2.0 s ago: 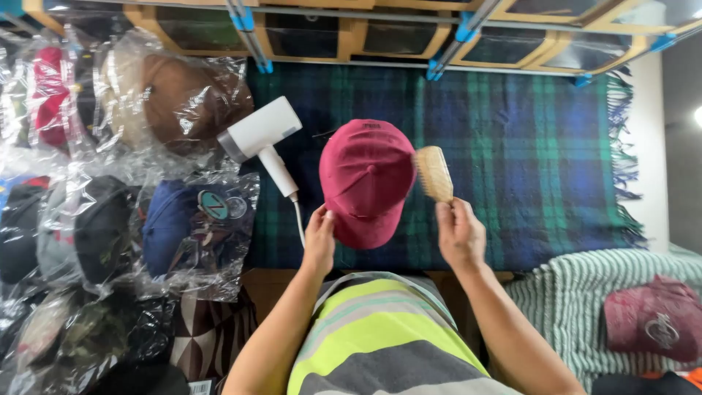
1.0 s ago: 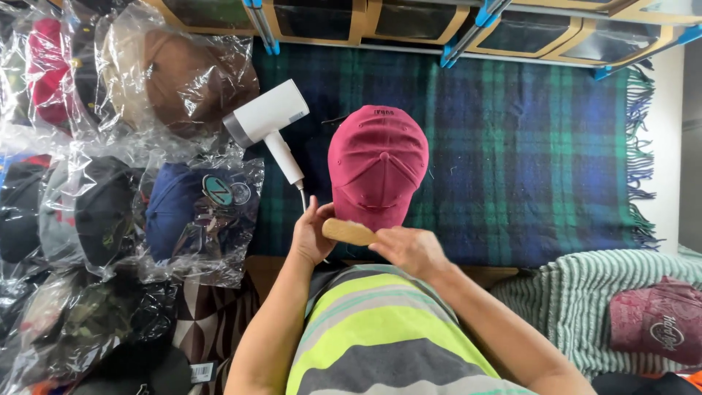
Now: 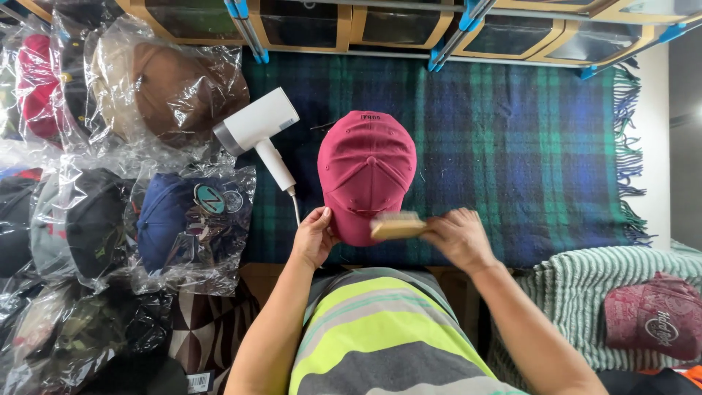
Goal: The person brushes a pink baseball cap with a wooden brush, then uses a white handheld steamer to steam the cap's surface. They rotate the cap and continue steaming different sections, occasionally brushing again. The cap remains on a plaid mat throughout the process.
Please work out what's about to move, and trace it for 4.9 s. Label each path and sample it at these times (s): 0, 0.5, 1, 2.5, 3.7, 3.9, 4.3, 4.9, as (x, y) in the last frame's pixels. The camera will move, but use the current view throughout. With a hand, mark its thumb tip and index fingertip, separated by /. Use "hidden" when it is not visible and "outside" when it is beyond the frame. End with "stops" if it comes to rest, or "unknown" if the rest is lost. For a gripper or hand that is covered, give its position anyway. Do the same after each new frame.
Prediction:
wooden brush: (403, 228) (419, 211) (433, 182) (424, 131) (363, 107) (318, 109) (283, 182) (292, 181)
left hand: (327, 211)/(331, 212) (328, 210)/(332, 211) (327, 210)/(332, 210) (327, 209)/(332, 210) (345, 112)/(338, 127) (308, 136)/(298, 147) (285, 200)/(281, 211) (273, 184)/(265, 181)
right hand: (421, 233)/(426, 226) (433, 222)/(439, 219) (440, 207)/(428, 226) (439, 155)/(439, 174) (399, 189)/(397, 181) (416, 168)/(414, 163) (394, 138)/(391, 126) (393, 137)/(389, 125)

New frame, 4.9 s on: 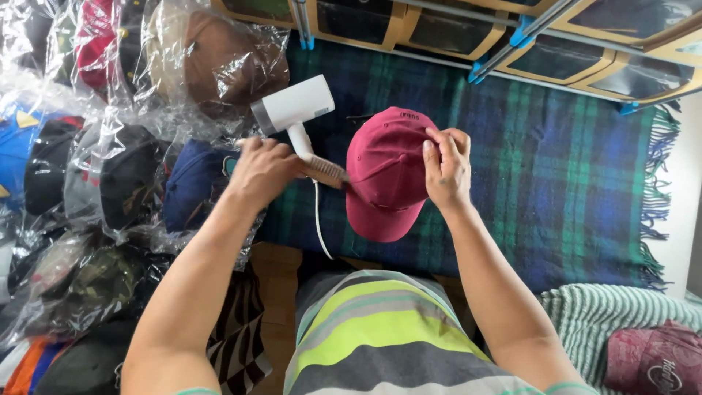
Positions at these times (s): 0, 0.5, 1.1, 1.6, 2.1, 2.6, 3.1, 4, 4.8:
wooden brush: (321, 170) (343, 201) (327, 203) (334, 197) (308, 173) (335, 163) (334, 184) (345, 137) (443, 78)
pink baseball cap: (389, 173) (389, 173) (389, 173) (387, 174) (389, 173) (389, 172) (388, 173) (400, 163) (391, 174)
left hand: (303, 170)/(296, 165) (323, 211)/(310, 208) (310, 224)/(299, 224) (310, 207)/(306, 210) (291, 194)/(280, 189) (328, 190)/(322, 199) (330, 202)/(345, 218) (353, 180)/(360, 194) (353, 204)/(353, 200)
right hand: (429, 142)/(428, 129) (427, 142)/(427, 129) (427, 141)/(426, 129) (426, 142)/(426, 130) (426, 141)/(427, 130) (425, 138)/(426, 120) (422, 135)/(422, 115) (367, 220)/(365, 178) (455, 113)/(446, 105)

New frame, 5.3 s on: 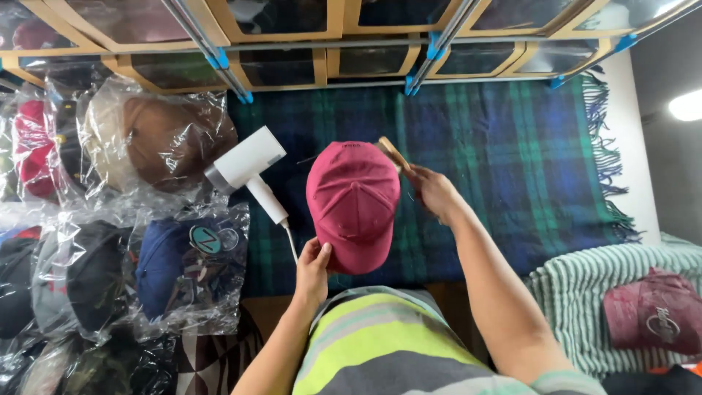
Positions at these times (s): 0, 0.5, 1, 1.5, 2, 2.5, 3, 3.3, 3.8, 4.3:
wooden brush: (395, 157) (410, 203) (341, 254) (468, 209) (433, 196) (428, 180) stops
pink baseball cap: (353, 205) (352, 203) (357, 200) (358, 203) (357, 203) (356, 201) (352, 187) stops
left hand: (328, 243)/(327, 237) (326, 242)/(327, 236) (310, 239)/(324, 250) (322, 245)/(326, 246) (316, 236)/(315, 230) (300, 173)/(311, 162) (305, 143)/(303, 126) (317, 136)/(329, 130) (318, 129)/(332, 137) (336, 126)/(337, 131)
right hand: (416, 173)/(409, 167) (410, 243)/(414, 224) (365, 263)/(370, 256) (475, 229)/(483, 219) (433, 211)/(440, 201) (399, 164)/(375, 170) (394, 133)/(384, 125) (369, 124)/(355, 126) (357, 120)/(352, 134) (354, 129)/(349, 126)

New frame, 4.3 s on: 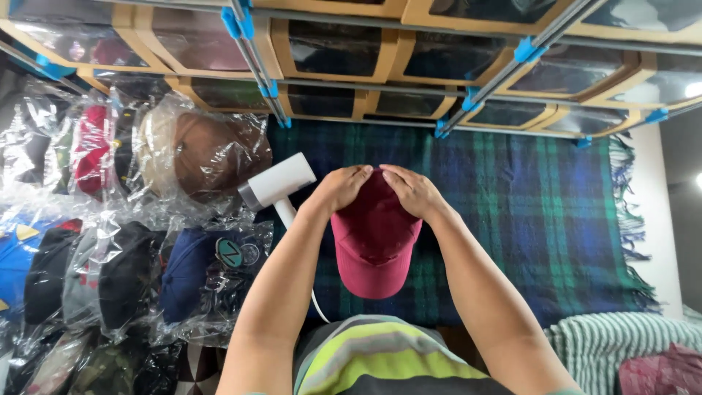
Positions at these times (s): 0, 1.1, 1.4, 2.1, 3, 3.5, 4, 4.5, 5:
white handheld steamer: (279, 187) (278, 181) (355, 162) (398, 162) (391, 162) (406, 163) (375, 167) (390, 163) (404, 164)
left hand: (370, 167)/(368, 170) (295, 197)/(284, 199) (354, 195)/(332, 174) (366, 188)/(362, 163) (359, 184)/(355, 163) (371, 185)/(369, 165) (352, 193)/(338, 171) (352, 188)/(352, 169) (367, 186)/(364, 164)
right hand: (387, 173)/(382, 167) (393, 211)/(413, 186) (379, 215)/(411, 186) (371, 220)/(416, 186) (395, 171)/(390, 179) (398, 166)/(391, 171) (393, 159)/(386, 161) (393, 154)/(385, 153) (393, 156)/(384, 152)

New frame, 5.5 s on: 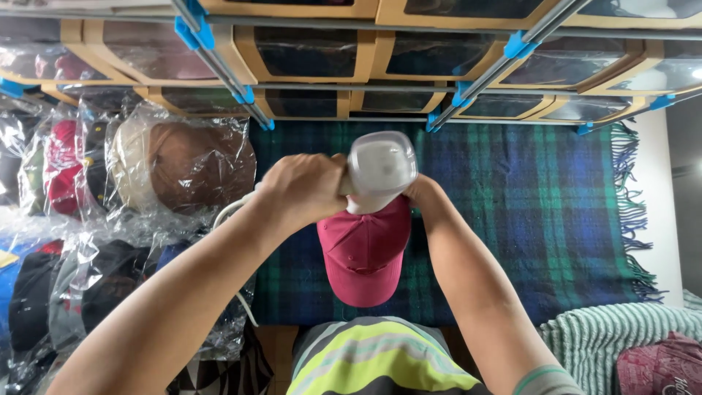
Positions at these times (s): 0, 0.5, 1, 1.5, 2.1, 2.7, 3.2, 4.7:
white handheld steamer: (378, 172) (375, 144) (399, 168) (310, 145) (339, 180) (327, 195) (286, 231) (306, 156)
left hand: (348, 203)/(335, 177) (356, 173)/(342, 157) (364, 191)/(356, 171) (303, 169)/(288, 165) (329, 215)/(310, 201) (315, 231)/(295, 218) (289, 254)/(283, 251) (297, 176)/(290, 181)
right hand: (381, 160)/(372, 155) (378, 167)/(367, 164) (379, 171)/(374, 166) (405, 166)/(402, 168) (396, 203)/(393, 189) (395, 199)/(392, 181) stops

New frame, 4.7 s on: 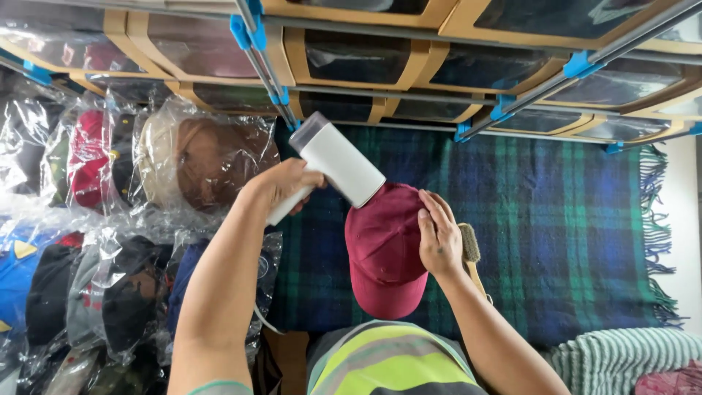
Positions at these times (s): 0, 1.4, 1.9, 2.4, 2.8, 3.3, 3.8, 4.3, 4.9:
white handheld steamer: (333, 163) (422, 185) (358, 222) (331, 241) (353, 214) (304, 243) (313, 204) (305, 188) (468, 234)
pink baseball cap: (388, 248) (389, 253) (390, 252) (390, 252) (388, 254) (390, 249) (388, 250) (390, 251) (397, 260)
left hand: (324, 184)/(315, 188) (405, 215)/(383, 197) (356, 258)/(332, 240) (328, 274)/(305, 267) (348, 247)/(330, 236) (311, 263)/(307, 264) (310, 233)/(301, 234) (310, 216)/(289, 214) (462, 304)/(440, 261)
right hand: (424, 213)/(421, 193) (425, 211)/(421, 192) (425, 211)/(422, 189) (426, 211)/(423, 190) (428, 212)/(425, 190) (430, 208)/(425, 189) (428, 209)/(424, 189) (431, 214)/(429, 195) (454, 286)/(454, 289)

